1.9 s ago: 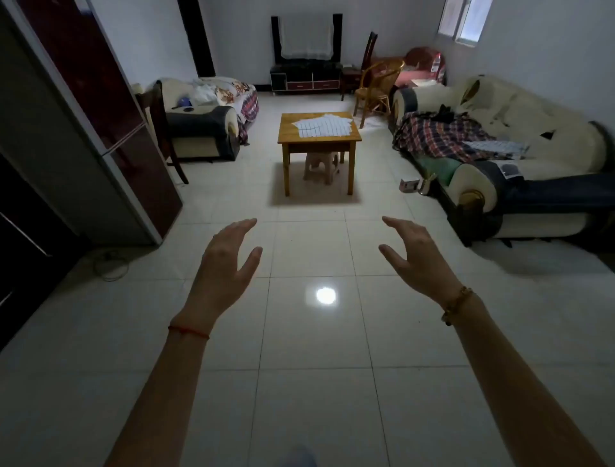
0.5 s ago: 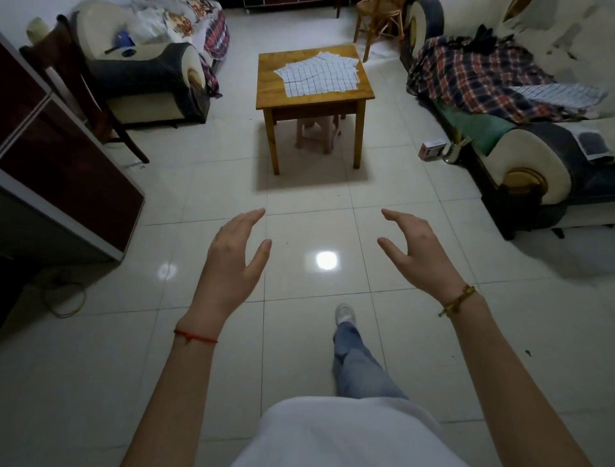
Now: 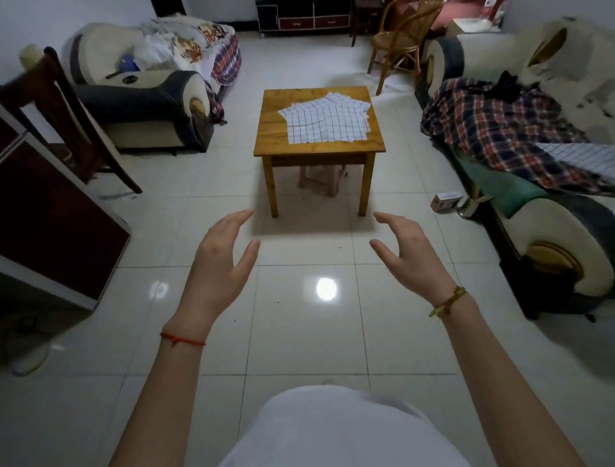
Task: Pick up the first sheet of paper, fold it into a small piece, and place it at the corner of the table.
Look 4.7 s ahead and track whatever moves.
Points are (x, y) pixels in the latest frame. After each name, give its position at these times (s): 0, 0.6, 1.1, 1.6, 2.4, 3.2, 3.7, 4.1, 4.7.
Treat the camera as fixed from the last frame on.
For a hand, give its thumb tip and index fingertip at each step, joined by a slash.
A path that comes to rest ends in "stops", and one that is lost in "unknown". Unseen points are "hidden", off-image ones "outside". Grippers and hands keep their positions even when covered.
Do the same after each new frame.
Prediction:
white grid-patterned sheet: (326, 125) (326, 125) (326, 125) (326, 125) (326, 125) (324, 123) (318, 111) (315, 90) (314, 82)
left hand: (256, 240)/(251, 209) (264, 125)/(261, 109) (266, 76)/(264, 65) (279, 66)/(277, 58) (281, 97)/(283, 90) (280, 125)/(285, 122) (285, 115)/(290, 112) (293, 81)/(293, 83) (292, 49)/(291, 50)
right hand: (371, 241)/(376, 212) (336, 133)/(338, 119) (318, 86)/(321, 76) (324, 78)/(325, 72) (302, 101)/(306, 101) (291, 140)/(296, 138) (295, 117)/(295, 115) (290, 82)/(298, 81) (314, 37)/(314, 39)

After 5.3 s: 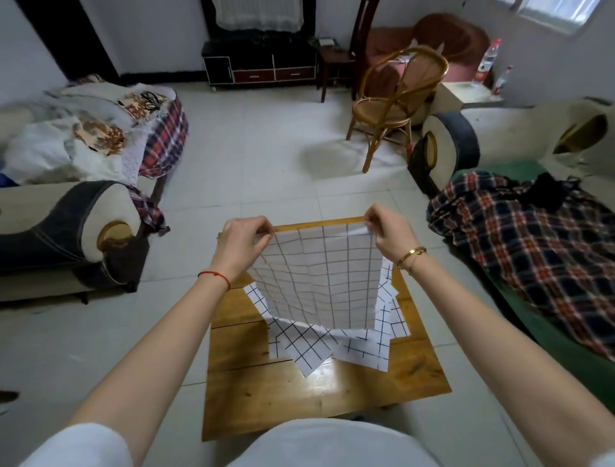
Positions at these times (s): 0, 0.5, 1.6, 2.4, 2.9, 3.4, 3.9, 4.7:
white grid-patterned sheet: (317, 277) (323, 258) (321, 265) (324, 305) (320, 310) (317, 324) (315, 337) (316, 343)
left hand: (270, 236)/(272, 234) (285, 225)/(279, 228) (252, 247)/(254, 240) (268, 242)/(268, 241) (269, 269)/(269, 269) (272, 336)/(272, 335) (271, 373)/(280, 370) (269, 312)/(270, 315)
right hand: (374, 225)/(369, 222) (400, 214)/(393, 211) (421, 225)/(417, 223) (375, 234)/(374, 234) (373, 257)/(371, 259) (371, 319)/(369, 321) (370, 348)/(366, 346) (349, 296)/(349, 295)

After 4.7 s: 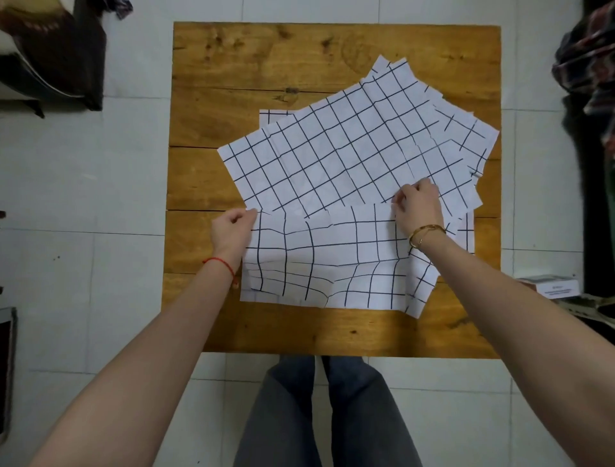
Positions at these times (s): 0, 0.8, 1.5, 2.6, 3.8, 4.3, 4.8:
white grid-patterned sheet: (327, 258) (327, 237) (328, 234) (329, 238) (336, 235) (344, 245) (342, 245)
left hand: (255, 210)/(256, 217) (280, 213)/(273, 182) (283, 219)/(269, 184) (262, 232)/(249, 232) (352, 246)/(337, 208) (310, 234)/(306, 202) (307, 232)/(303, 191)
right hand: (399, 202)/(400, 199) (318, 203)/(313, 179) (337, 208)/(342, 182) (332, 248)/(340, 210) (356, 239)/(365, 210) (371, 228)/(374, 201) (325, 223)/(323, 196)

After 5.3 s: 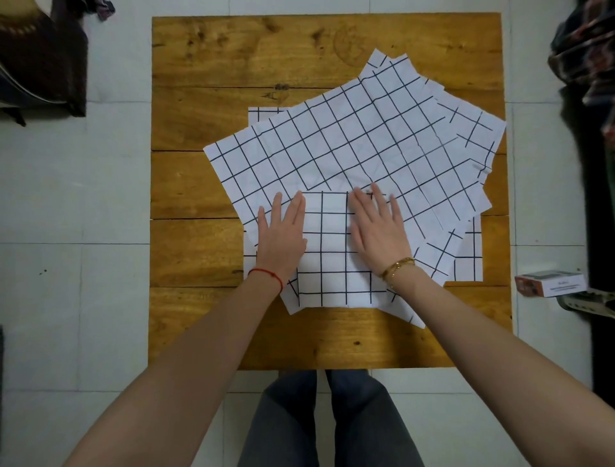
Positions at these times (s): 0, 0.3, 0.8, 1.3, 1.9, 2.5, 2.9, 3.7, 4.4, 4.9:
white grid-patterned sheet: (343, 249) (342, 250) (341, 248) (341, 249) (344, 245) (336, 252) (334, 256) (327, 253) stops
left hand: (302, 238)/(299, 197) (303, 262)/(300, 228) (295, 337)/(294, 302) (293, 264)/(288, 252) (299, 246)/(294, 247) (289, 246)/(291, 240) (287, 225)/(283, 231) (301, 270)/(292, 231) (295, 292)/(294, 256) (294, 315)/(293, 280)
right hand: (354, 222)/(355, 196) (331, 232)/(330, 203) (330, 235)/(328, 204) (392, 242)/(396, 242) (382, 247)/(389, 250) (385, 241)/(382, 241) (384, 217)/(395, 242) (315, 264)/(305, 230) (347, 269)/(343, 238) (349, 308)/(341, 282)

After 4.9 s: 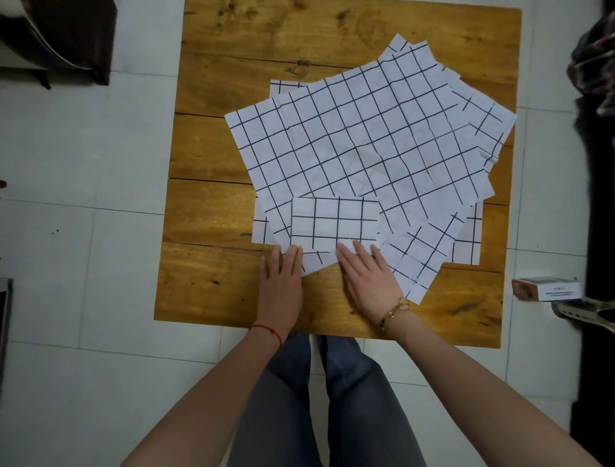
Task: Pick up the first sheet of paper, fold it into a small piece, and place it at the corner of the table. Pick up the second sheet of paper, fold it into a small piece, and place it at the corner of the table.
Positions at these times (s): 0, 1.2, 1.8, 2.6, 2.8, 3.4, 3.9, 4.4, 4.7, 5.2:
white grid-patterned sheet: (334, 224) (331, 226) (298, 218) (191, 268) (191, 272) (185, 275) (191, 280) stops
white grid-patterned sheet: (360, 154) (360, 154) (360, 154) (360, 154) (360, 154) (360, 154) (362, 163) (364, 154) (376, 149) (387, 159)
left hand: (296, 280)/(298, 247) (314, 244)/(293, 243) (281, 227)/(288, 231) (155, 273)/(159, 257) (154, 278)/(158, 261) (186, 262)/(186, 236) (254, 260)/(262, 238) (306, 232)/(303, 232) (337, 212)/(329, 210) (343, 130)/(322, 134)
right hand: (349, 278)/(343, 255) (333, 203)/(336, 201) (315, 206)/(321, 211) (210, 263)/(221, 269) (210, 267)/(221, 270) (269, 248)/(277, 245) (304, 267)/(308, 263) (324, 248)/(329, 243) (350, 216)/(353, 220) (609, 24)/(574, 72)

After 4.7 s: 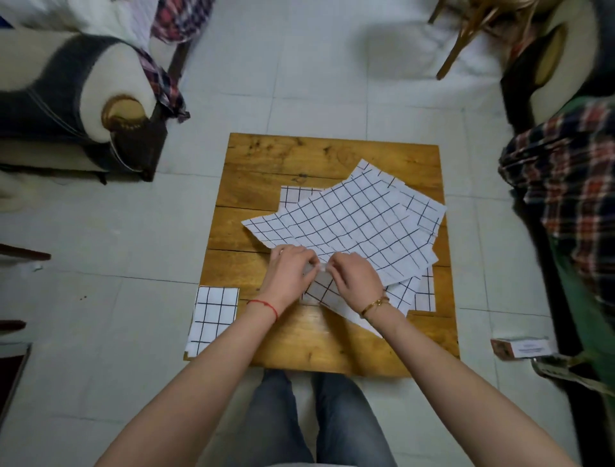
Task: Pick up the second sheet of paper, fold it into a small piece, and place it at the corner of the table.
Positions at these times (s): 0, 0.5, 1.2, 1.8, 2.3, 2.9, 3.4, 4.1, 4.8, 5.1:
white grid-patterned sheet: (346, 229) (348, 234) (354, 207) (356, 211) (346, 221) (343, 248) (341, 250) (340, 251) (333, 263) (330, 264)
left hand: (322, 265)/(317, 264) (319, 224)/(310, 225) (271, 171)/(265, 167) (251, 183)/(256, 170) (226, 199)/(232, 188) (273, 146)/(273, 144) (278, 161)/(280, 163) (272, 242)/(276, 241) (278, 269)/(286, 258) (286, 241)/(291, 222)
right hand: (330, 267)/(332, 270) (393, 196)/(393, 207) (546, 131)/(535, 142) (569, 172)/(563, 189) (565, 184)/(552, 195) (478, 158)/(476, 167) (440, 175)/(434, 179) (426, 242)/(420, 249) (391, 274)/(387, 271) (352, 238)/(349, 231)

